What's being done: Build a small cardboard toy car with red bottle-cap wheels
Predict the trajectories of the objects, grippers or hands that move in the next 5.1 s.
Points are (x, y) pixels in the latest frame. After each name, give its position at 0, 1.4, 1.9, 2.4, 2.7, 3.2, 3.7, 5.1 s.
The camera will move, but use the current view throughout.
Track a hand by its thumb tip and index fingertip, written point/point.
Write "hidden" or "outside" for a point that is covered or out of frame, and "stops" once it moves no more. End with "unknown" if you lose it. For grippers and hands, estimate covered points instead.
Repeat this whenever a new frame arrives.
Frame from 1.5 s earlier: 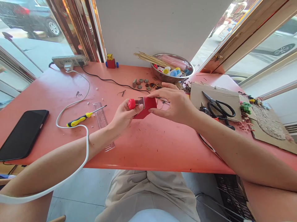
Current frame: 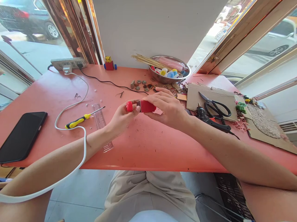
red cardboard toy car with bottle-cap wheels: (145, 106) (143, 107) (145, 106) (148, 105) (149, 99) (139, 105) stops
small square cardboard piece: hidden hidden hidden hidden hidden hidden (149, 94) (153, 102)
left hand: (150, 108)/(144, 107) (84, 68)/(76, 67) (97, 75)/(97, 77) (117, 76)/(108, 92) (153, 112)/(138, 121) (146, 102)/(143, 108) (136, 105)/(135, 105) (146, 107)/(139, 109)
right hand: (144, 110)/(138, 103) (144, 109)/(139, 104) (144, 107)/(141, 103) (145, 108)/(143, 104) (146, 100)/(142, 98) (143, 104)/(131, 104) (151, 101)/(144, 95) (140, 103)/(144, 85)

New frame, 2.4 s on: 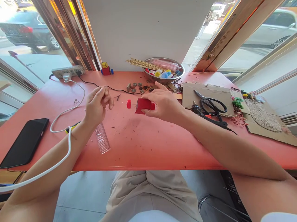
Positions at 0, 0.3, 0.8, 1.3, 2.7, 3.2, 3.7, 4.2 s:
red cardboard toy car with bottle-cap wheels: (143, 106) (144, 100) (133, 107) (133, 107) (135, 108) (132, 107) (131, 106) (128, 103)
black scissors: (210, 103) (210, 103) (210, 103) (210, 103) (210, 103) (210, 103) (210, 92) (165, 130)
small square cardboard piece: hidden hidden hidden (140, 96) (145, 103) (142, 102) (143, 100) (140, 94)
left hand: (111, 81)/(103, 96) (145, 112)/(132, 122) (138, 104)/(138, 110) (130, 106)/(130, 107) (138, 108)/(134, 110) (132, 105)/(128, 107) (134, 106)/(130, 107) (128, 102)/(126, 104)
right hand: (140, 109)/(138, 106) (141, 101)/(137, 100) (137, 105)/(126, 106) (142, 102)/(136, 97) (134, 105)/(139, 88) (184, 110)/(182, 104) (195, 99)/(214, 97) (151, 133)/(158, 133)

